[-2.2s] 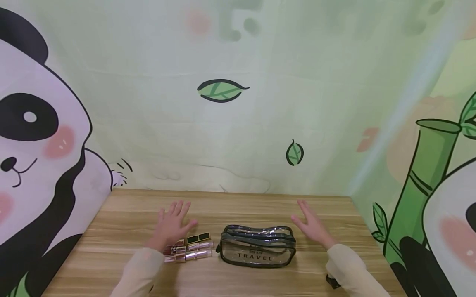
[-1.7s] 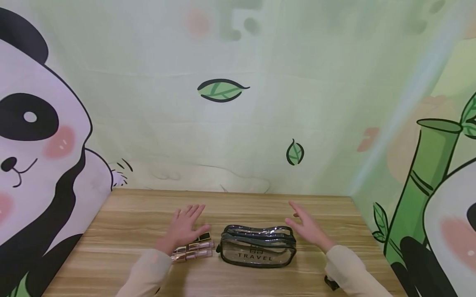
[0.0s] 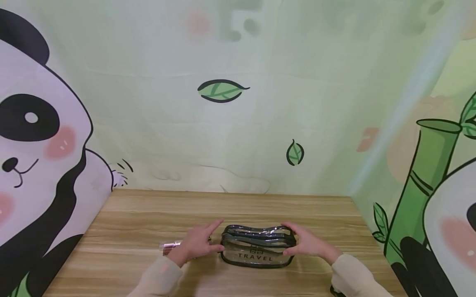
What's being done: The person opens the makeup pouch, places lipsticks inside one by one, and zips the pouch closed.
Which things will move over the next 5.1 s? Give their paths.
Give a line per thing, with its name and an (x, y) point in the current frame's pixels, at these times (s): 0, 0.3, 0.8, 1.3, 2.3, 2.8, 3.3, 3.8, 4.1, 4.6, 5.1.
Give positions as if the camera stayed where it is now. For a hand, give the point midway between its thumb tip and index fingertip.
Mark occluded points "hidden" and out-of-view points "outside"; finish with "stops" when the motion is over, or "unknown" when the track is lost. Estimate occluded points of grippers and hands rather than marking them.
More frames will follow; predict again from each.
clear TRAVEL makeup pouch with black trim: (258, 247) (258, 247) (258, 245) (257, 240) (257, 233) (257, 233) (258, 233) (261, 233) (263, 232) (267, 231) (269, 231)
left hand: (223, 226) (224, 228) (227, 229) (226, 226) (227, 221) (227, 221) (227, 222) (229, 222) (232, 221) (235, 220) (239, 220)
right hand: (276, 230) (275, 231) (275, 230) (274, 224) (274, 215) (273, 214) (277, 217) (282, 219) (285, 218) (290, 219) (293, 219)

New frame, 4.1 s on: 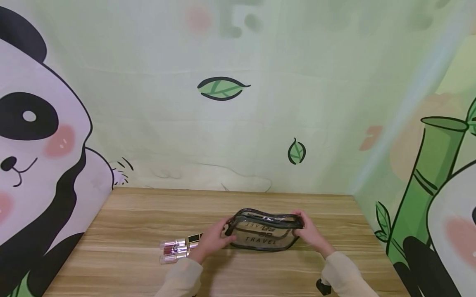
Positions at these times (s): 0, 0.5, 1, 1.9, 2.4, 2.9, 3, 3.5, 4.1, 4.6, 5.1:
clear TRAVEL makeup pouch with black trim: (264, 231) (268, 231) (270, 230) (272, 230) (272, 230) (272, 230) (272, 230) (271, 230) (273, 230) (275, 230) (277, 231)
left hand: (233, 220) (236, 219) (240, 219) (243, 221) (243, 221) (243, 221) (243, 221) (243, 221) (245, 221) (247, 221) (249, 222)
right hand: (286, 218) (291, 218) (294, 218) (296, 215) (293, 212) (279, 207) (277, 206) (266, 207) (256, 213) (252, 215) (251, 219)

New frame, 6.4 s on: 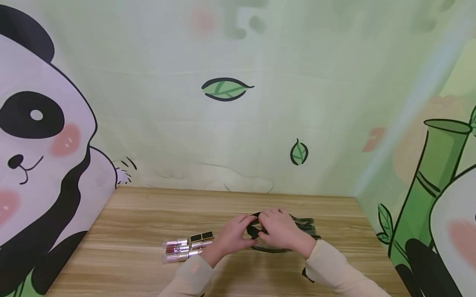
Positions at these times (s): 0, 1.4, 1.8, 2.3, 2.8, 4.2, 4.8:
clear TRAVEL makeup pouch with black trim: (281, 233) (280, 233) (279, 233) (278, 233) (276, 233) (273, 234) (271, 234)
left hand: (254, 223) (251, 224) (249, 224) (249, 225) (246, 226) (242, 228) (241, 227)
right hand: (257, 225) (255, 218) (254, 216) (256, 214) (259, 212) (267, 213) (264, 216)

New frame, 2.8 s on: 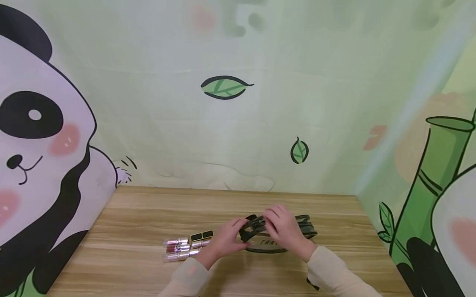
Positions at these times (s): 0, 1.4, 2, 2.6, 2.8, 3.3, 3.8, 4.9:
clear TRAVEL makeup pouch with black trim: (277, 233) (273, 233) (272, 233) (270, 234) (270, 235) (270, 234) stops
right hand: (259, 212) (267, 213) (264, 215) (259, 216) (259, 218) (260, 220) (258, 222) (270, 220)

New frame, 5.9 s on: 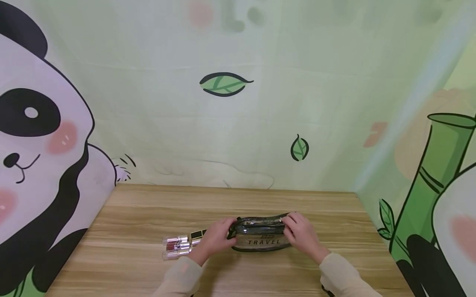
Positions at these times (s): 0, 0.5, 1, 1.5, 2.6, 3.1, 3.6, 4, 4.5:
right hand: (278, 217) (281, 217) (285, 216) (290, 216) (295, 215) (295, 214) (298, 216) (297, 217) (295, 219)

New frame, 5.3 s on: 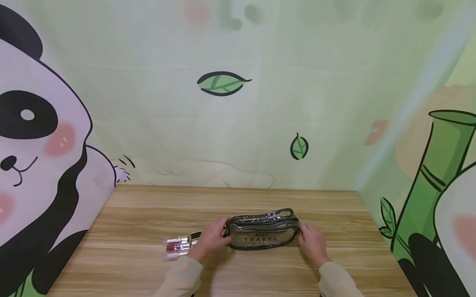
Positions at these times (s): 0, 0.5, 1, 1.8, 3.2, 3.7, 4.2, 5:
left hand: (230, 222) (230, 222) (229, 220) (230, 219) (229, 218) (230, 215) (226, 215) (197, 217)
right hand: (293, 224) (293, 225) (294, 211) (283, 210) stops

